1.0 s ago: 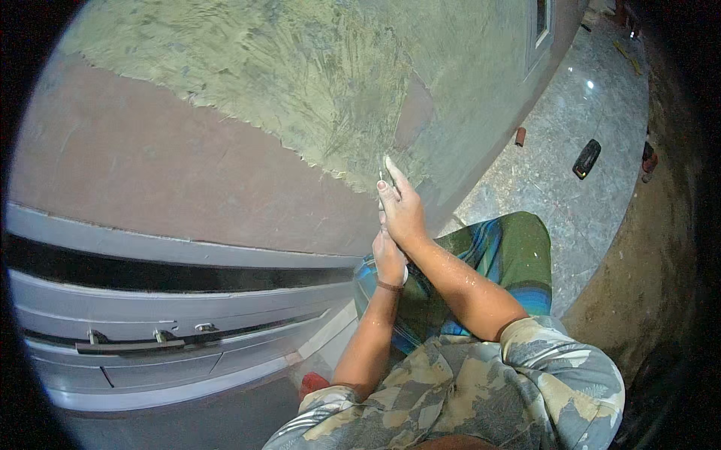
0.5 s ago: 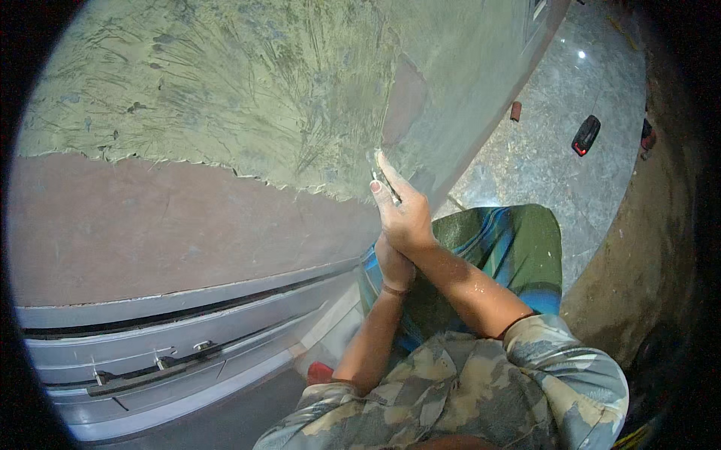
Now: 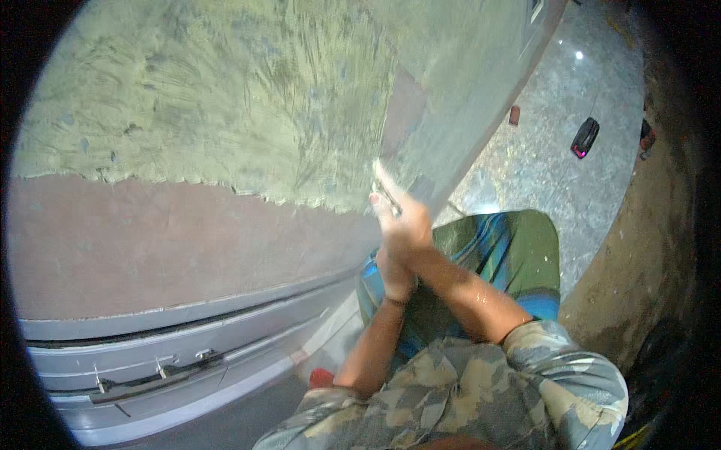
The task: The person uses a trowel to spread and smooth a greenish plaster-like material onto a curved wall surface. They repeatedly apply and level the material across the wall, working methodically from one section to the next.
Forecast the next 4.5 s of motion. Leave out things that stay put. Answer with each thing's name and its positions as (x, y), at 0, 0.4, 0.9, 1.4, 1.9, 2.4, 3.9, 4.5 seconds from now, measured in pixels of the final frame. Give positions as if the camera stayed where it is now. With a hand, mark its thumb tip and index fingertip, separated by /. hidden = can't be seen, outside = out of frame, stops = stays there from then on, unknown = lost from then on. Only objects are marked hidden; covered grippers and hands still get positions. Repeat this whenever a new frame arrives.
metal plastering trowel: (383, 196) (386, 179) (387, 171) (389, 167) (385, 143) (391, 143) (404, 120) (408, 136)
left hand: (408, 233)/(406, 228) (409, 230)/(404, 226) (419, 223)/(415, 212) (423, 214)/(417, 200) (415, 210)/(411, 198) (425, 200)/(427, 189) (418, 171)/(426, 162) (416, 179)/(426, 171)
right hand: (376, 182)/(381, 155) (378, 183)/(383, 151) (380, 171)/(384, 140) (384, 147)/(393, 115) (379, 152)/(385, 117) (383, 136)/(392, 105) (400, 106)/(406, 85) (404, 117)/(406, 93)

